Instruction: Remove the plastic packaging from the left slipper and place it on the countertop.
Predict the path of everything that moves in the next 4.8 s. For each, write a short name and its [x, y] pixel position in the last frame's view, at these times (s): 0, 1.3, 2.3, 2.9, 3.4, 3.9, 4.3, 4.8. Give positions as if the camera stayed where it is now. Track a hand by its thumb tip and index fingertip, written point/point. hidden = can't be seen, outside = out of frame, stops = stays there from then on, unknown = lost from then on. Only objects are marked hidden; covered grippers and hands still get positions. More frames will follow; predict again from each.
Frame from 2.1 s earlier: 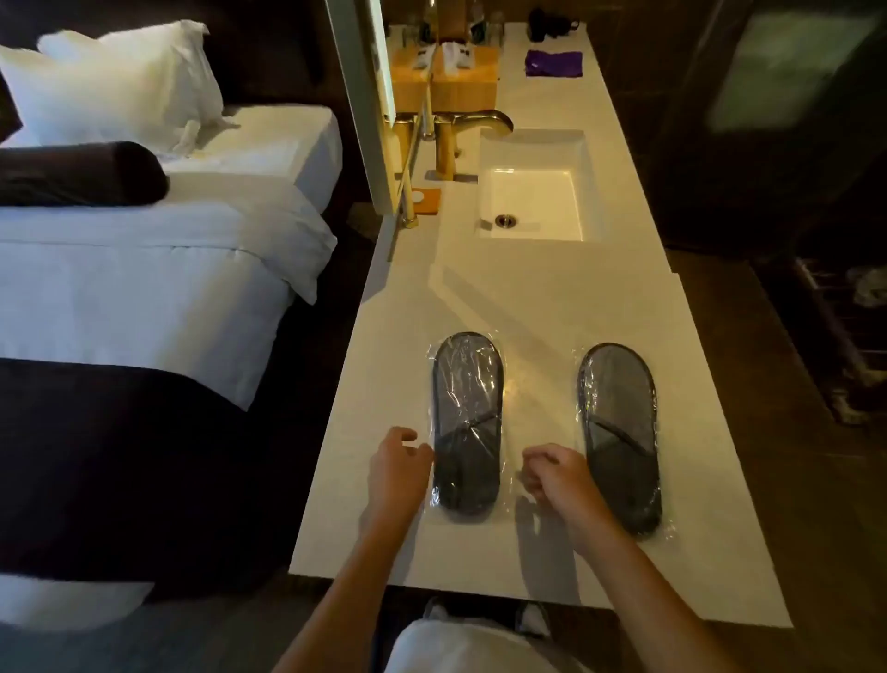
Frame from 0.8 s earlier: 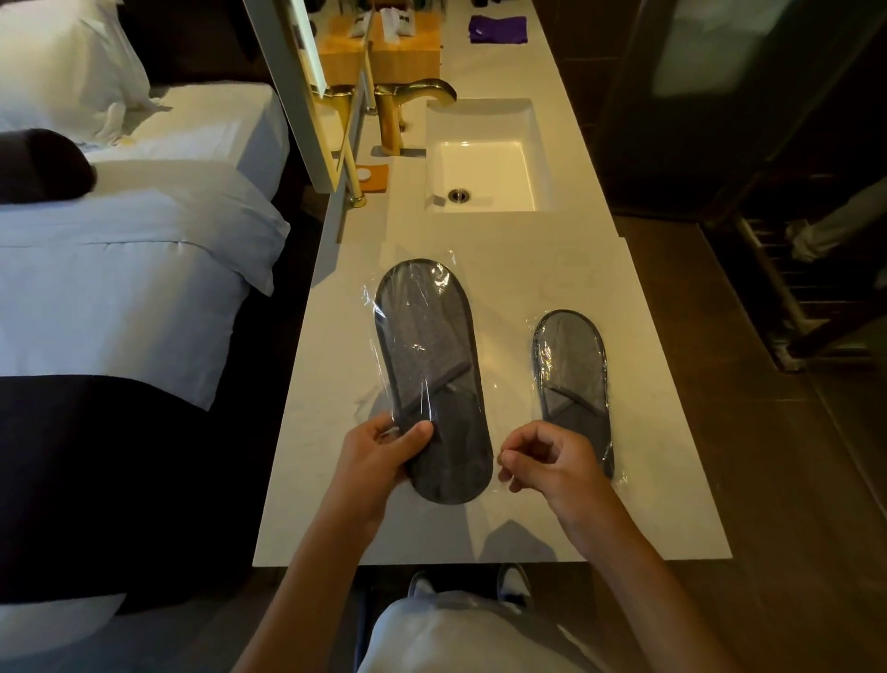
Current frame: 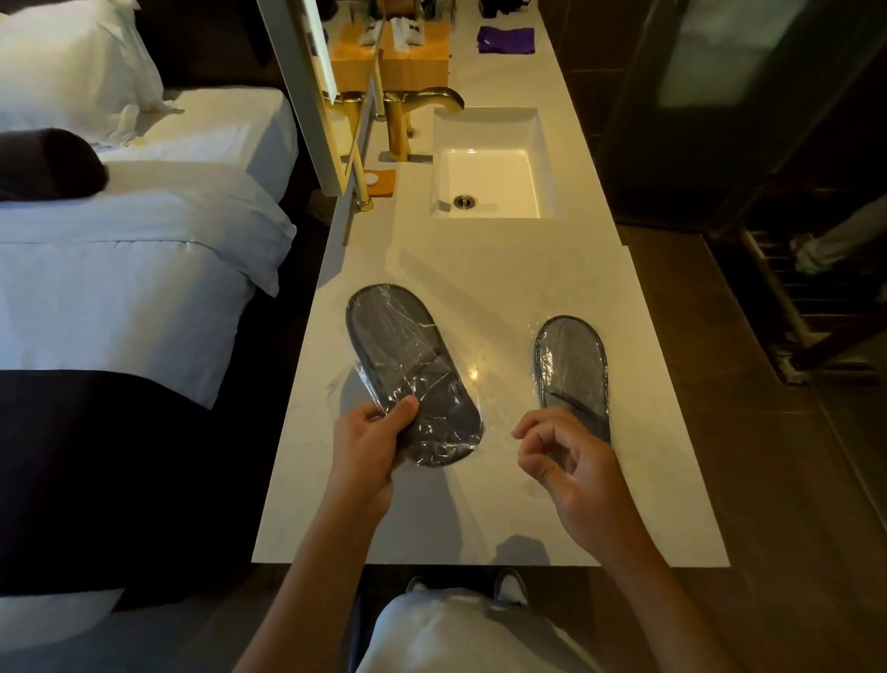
grey slipper with dark trim: [413, 375] [399, 369] [455, 377] [462, 381] [464, 396] [449, 420] [394, 438] [368, 469]
clear plastic slipper bag: [413, 375] [403, 374] [439, 357] [430, 283] [439, 284] [429, 295] stops
left hand: [414, 403]/[413, 408] [403, 393]/[404, 390] [430, 364]/[435, 371] [410, 296]/[411, 296] [406, 286]/[410, 283] [361, 304]/[361, 306] [389, 442]/[390, 439] [363, 470]/[353, 463]
right hand: [518, 455]/[519, 458] [463, 473]/[453, 457] [491, 451]/[487, 457] [489, 480]/[493, 476] [498, 505]/[498, 498] [482, 532]/[484, 522] [435, 527]/[434, 521] [420, 484]/[411, 478]

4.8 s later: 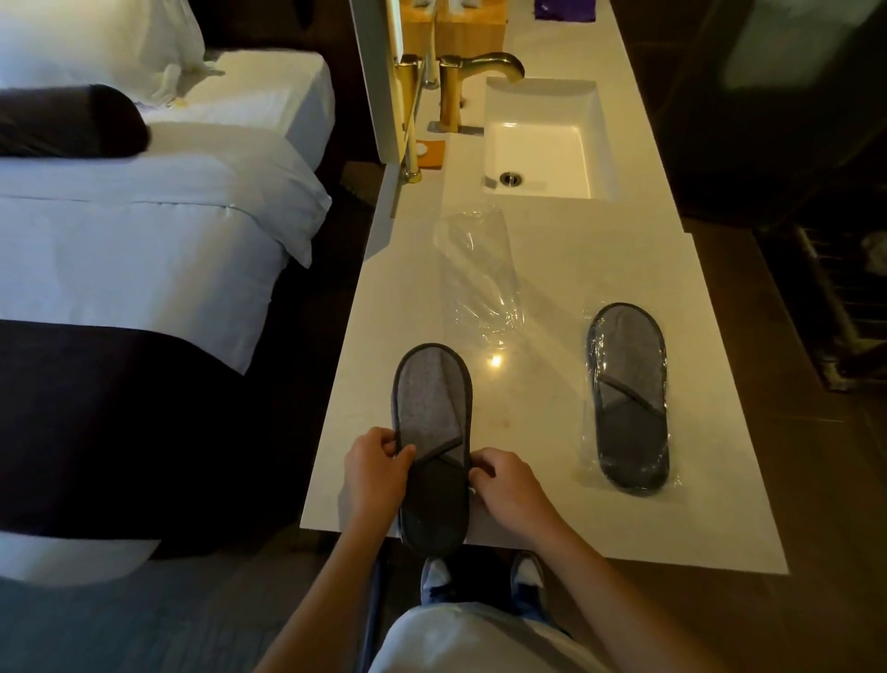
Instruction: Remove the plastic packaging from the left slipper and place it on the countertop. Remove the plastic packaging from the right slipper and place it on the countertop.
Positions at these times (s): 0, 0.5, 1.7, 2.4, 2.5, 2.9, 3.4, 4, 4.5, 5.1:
grey slipper with dark trim: [432, 447] [407, 397] stops
grey slipper with creased toe: [629, 397] [629, 397] [592, 382] [525, 328] [524, 326] [496, 315] [513, 310] [504, 311] [523, 292] [584, 309]
clear plastic slipper bag: [629, 400] [629, 400] [597, 388] [526, 331] [525, 329] [499, 318] [520, 317] [509, 315] [522, 292] [578, 298]
left hand: [410, 446]/[399, 439] [509, 416]/[503, 400] [592, 404]/[590, 405] [522, 365]/[529, 365] [519, 361]/[523, 361] [498, 336]/[498, 340] [527, 338]/[526, 339] [513, 325]/[509, 333] [529, 316]/[525, 310] [580, 334]/[573, 333]
right hand: [470, 465]/[460, 458] [635, 452]/[623, 435] [662, 459]/[662, 438] [613, 411]/[608, 413] [612, 409]/[606, 412] [615, 430]/[622, 433] [552, 433]/[549, 389] [567, 441]/[553, 432] [612, 403]/[586, 403] [620, 388]/[608, 381]

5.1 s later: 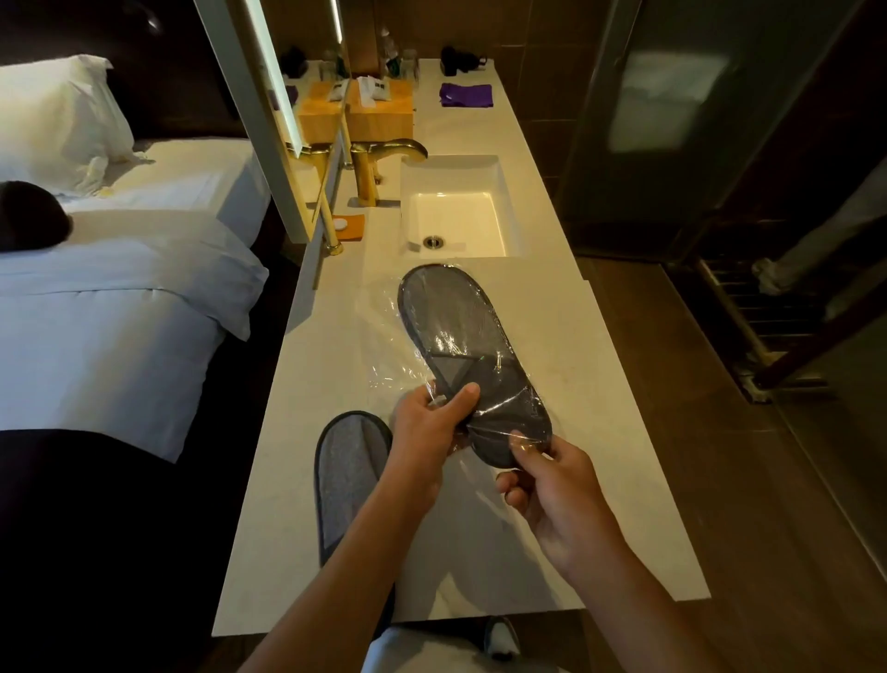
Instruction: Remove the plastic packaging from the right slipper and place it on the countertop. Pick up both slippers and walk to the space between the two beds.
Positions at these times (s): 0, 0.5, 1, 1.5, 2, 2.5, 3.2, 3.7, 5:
grey slipper with creased toe: [474, 365] [526, 397] [535, 395] [530, 419] [541, 480] [503, 467] [399, 520] outside hidden
clear plastic slipper bag: [468, 355] [508, 342] [519, 322] [493, 309] [495, 310] [491, 322] [491, 322] hidden hidden
left hand: [472, 389]/[470, 387] [501, 343]/[494, 352] [507, 312]/[505, 315] [478, 300]/[484, 305] [465, 296]/[466, 301] [471, 431]/[465, 427] [369, 515]/[369, 501] outside unknown
right hand: [509, 437]/[501, 431] [538, 463]/[536, 458] [552, 436]/[548, 431] [546, 462]/[543, 449] [558, 532]/[554, 515] [518, 520]/[515, 505] [414, 479]/[408, 472] outside unknown

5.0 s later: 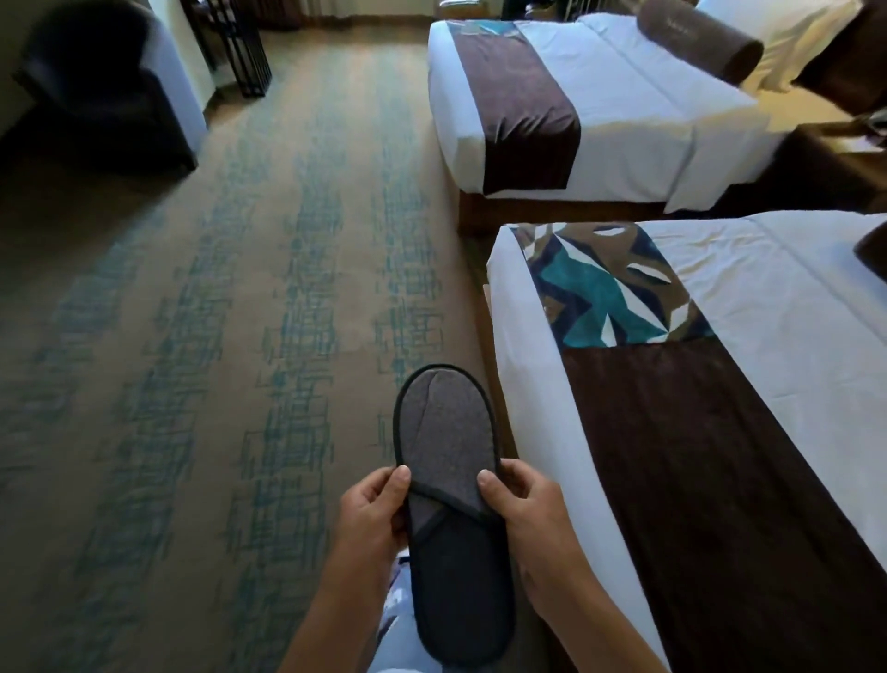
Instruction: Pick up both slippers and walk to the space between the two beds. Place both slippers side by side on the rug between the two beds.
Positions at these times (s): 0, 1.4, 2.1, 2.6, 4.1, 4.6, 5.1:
grey slipper with creased toe: [453, 511] [522, 38] [659, 36] [720, 37] [657, 243] [651, 238] [656, 249]
left hand: [409, 470]/[426, 480] [516, 61]/[520, 68] [652, 62]/[654, 67] [709, 72]/[708, 80] [658, 251]/[657, 262] [647, 258]/[650, 262] [636, 264]/[638, 267]
right hand: [477, 471]/[477, 472] [536, 76]/[539, 88] [667, 71]/[666, 93] [719, 78]/[714, 94] [661, 265]/[664, 269] [650, 264]/[652, 267] [656, 270]/[659, 268]

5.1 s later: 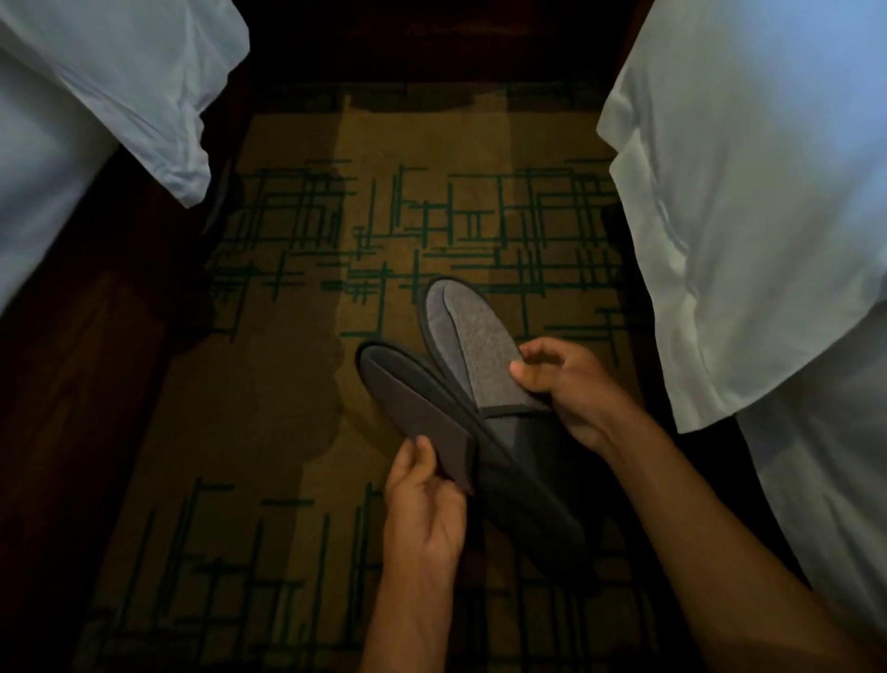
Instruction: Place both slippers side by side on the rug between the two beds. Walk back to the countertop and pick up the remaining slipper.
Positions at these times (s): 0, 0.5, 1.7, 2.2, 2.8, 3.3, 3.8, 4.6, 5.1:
grey slipper with creased toe: [502, 395] [486, 361] [480, 374] [477, 377] [473, 213] [473, 213] hidden hidden hidden
plain grey slipper: [464, 455] [492, 483] [496, 469] [492, 469] [470, 466] hidden hidden hidden hidden
left hand: [434, 437]/[433, 417] [475, 512]/[466, 513] [477, 502]/[490, 516] [476, 503]/[487, 517] [306, 562]/[326, 559] unknown
right hand: [505, 372]/[511, 361] [481, 341]/[480, 323] [475, 362]/[470, 331] [475, 363]/[470, 331] [571, 487]/[575, 427] unknown

